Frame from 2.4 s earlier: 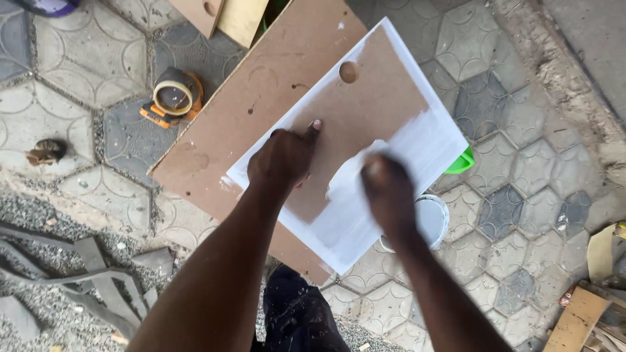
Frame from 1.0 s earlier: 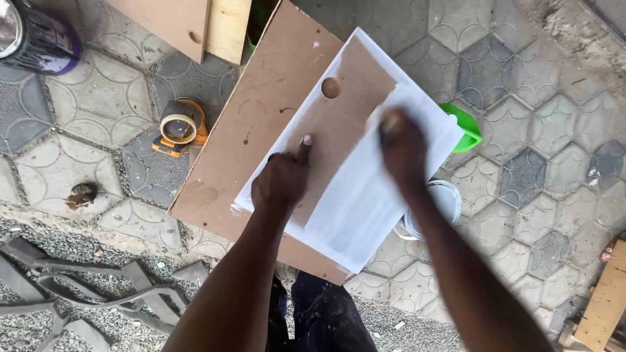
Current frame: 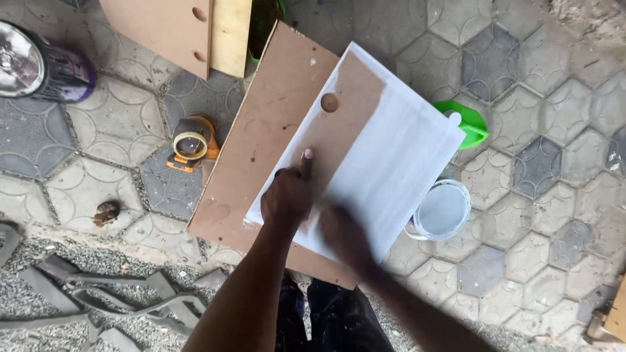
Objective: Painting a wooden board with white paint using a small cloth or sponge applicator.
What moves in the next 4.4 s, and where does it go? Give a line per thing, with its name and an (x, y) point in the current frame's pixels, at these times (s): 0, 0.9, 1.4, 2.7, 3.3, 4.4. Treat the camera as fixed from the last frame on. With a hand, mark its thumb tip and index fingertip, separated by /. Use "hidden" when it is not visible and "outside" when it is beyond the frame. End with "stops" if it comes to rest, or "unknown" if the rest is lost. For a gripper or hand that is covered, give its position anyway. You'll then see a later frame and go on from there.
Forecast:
small paint-soaked cloth applicator: (326, 212) (364, 262) (432, 199) (427, 208) (445, 213) (389, 88)
left hand: (306, 159)/(305, 189) (314, 156)/(304, 183) (439, 268)/(431, 268) (434, 262)/(426, 261) (300, 194)/(295, 195) (273, 175)/(220, 134)
right hand: (330, 223)/(329, 223) (365, 271)/(377, 253) (426, 201)/(424, 196) (437, 206)/(441, 206) (454, 207)/(440, 214) (388, 82)/(393, 82)

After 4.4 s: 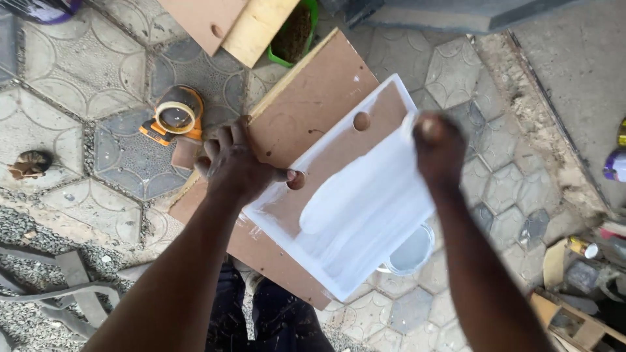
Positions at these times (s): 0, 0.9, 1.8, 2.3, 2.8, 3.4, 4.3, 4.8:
small paint-soaked cloth applicator: (415, 127) (314, 212) (311, 205) (403, 112) (405, 81) (324, 170) (296, 188) (387, 98)
left hand: (296, 177)/(248, 118) (283, 179)/(245, 120) (294, 183)/(246, 122) (292, 183)/(246, 126) (299, 178)/(246, 121) (295, 179)/(244, 122) (279, 129)/(243, 122) (277, 126)/(245, 122)
right hand: (416, 121)/(420, 123) (315, 226)/(310, 212) (312, 214)/(309, 209) (411, 107)/(408, 108) (408, 82)/(407, 77) (333, 163)/(330, 160) (298, 197)/(293, 191) (387, 104)/(384, 96)

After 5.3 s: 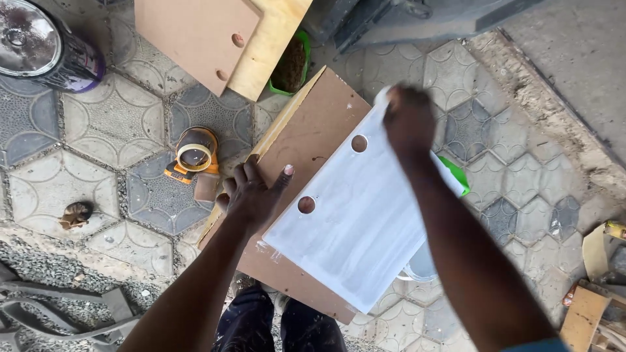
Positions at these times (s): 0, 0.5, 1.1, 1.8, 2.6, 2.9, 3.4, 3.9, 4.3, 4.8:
small paint-soaked cloth applicator: (387, 100) (265, 270) (426, 252) (412, 240) (416, 252) (414, 251) (429, 261) (414, 270) (401, 273) (404, 262)
left hand: (290, 161)/(256, 157) (277, 165)/(242, 158) (433, 325)/(418, 329) (419, 310)/(403, 296) (400, 302)/(369, 277) (403, 303)/(372, 278) (403, 317)/(397, 331) (312, 210)/(287, 198) (307, 213)/(293, 202) (307, 194)/(279, 166)
right hand: (395, 99)/(392, 99) (268, 278)/(270, 264) (425, 255)/(423, 245) (404, 241)/(406, 231) (425, 249)/(427, 252) (423, 247)/(428, 250) (439, 261)/(431, 259) (435, 274)/(419, 258) (419, 276)/(401, 257) (416, 269)/(409, 254)

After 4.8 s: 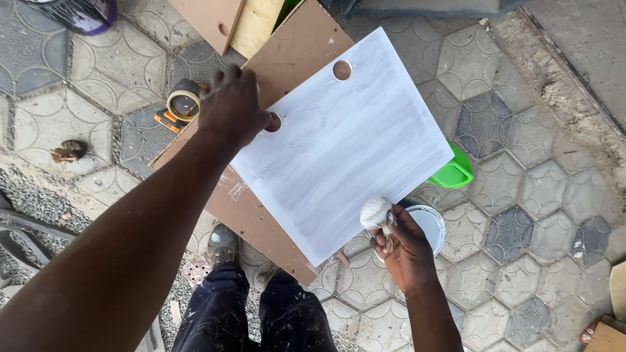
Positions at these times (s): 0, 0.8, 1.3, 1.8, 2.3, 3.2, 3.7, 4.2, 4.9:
small paint-soaked cloth applicator: (377, 215) (332, 236) (358, 225) (473, 128) (367, 190) (413, 242) (405, 225) (403, 228) (408, 222)
left hand: (277, 125)/(251, 89) (280, 126)/(212, 81) (270, 129)/(227, 94) (269, 127)/(229, 102) (265, 115)/(214, 87) (297, 138)/(267, 104) (390, 301)/(384, 272) (381, 294)/(375, 270) (374, 295)/(372, 278)
right hand: (388, 222)/(384, 209) (335, 255)/(328, 242) (354, 229)/(354, 220) (476, 126)/(481, 120) (368, 195)/(367, 198) (420, 244)/(420, 236) (402, 224)/(399, 228) (407, 223)/(407, 225) (403, 222)/(402, 223)

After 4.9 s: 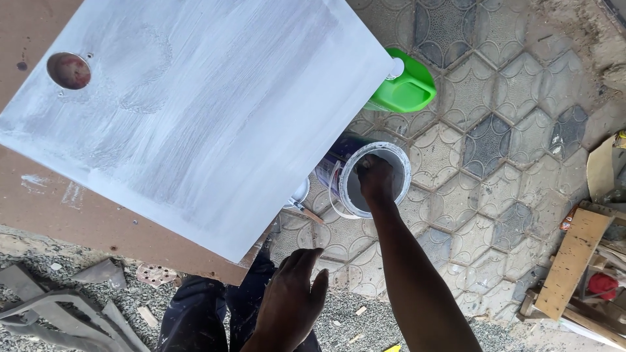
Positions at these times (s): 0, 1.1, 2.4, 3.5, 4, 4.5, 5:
small paint-soaked cloth applicator: (366, 164) (362, 181) (282, 129) (159, 266) (250, 144) (302, 74) (306, 47)
left hand: (324, 272)/(321, 250) (304, 289)/(306, 301) (109, 218)/(113, 242) (103, 224)/(115, 236) (99, 213)/(119, 221) (100, 214)/(121, 225) (96, 217)/(119, 220)
right hand: (359, 166)/(360, 167) (371, 174)/(378, 176) (282, 132)/(279, 132) (163, 282)/(148, 271) (251, 149)/(246, 144) (297, 82)/(298, 74) (300, 52)/(301, 43)

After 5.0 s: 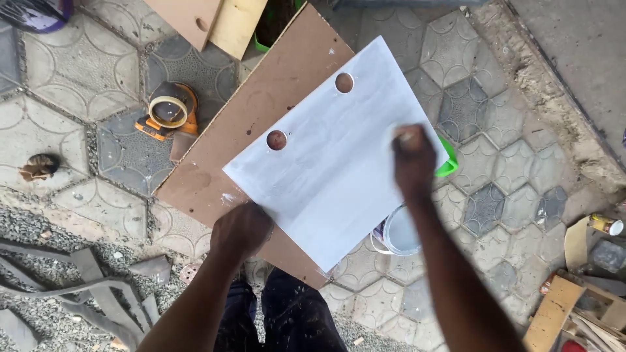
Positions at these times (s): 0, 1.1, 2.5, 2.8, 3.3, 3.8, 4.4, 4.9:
small paint-soaked cloth applicator: (402, 137) (375, 127) (413, 233) (403, 215) (396, 214) (394, 223) (399, 219) (394, 215)
left hand: (262, 223)/(262, 226) (262, 222)/(263, 228) (374, 308)/(361, 315) (398, 281)/(389, 288) (392, 277)/(385, 282) (390, 279)/(383, 285) (388, 284)/(381, 288) (380, 283)/(372, 288)
right hand: (397, 139)/(399, 134) (373, 129)/(374, 127) (421, 236)/(417, 229) (400, 215)/(399, 211) (394, 213)/(390, 214) (402, 227)/(403, 226) (404, 219)/(399, 215) (389, 215)/(390, 211)

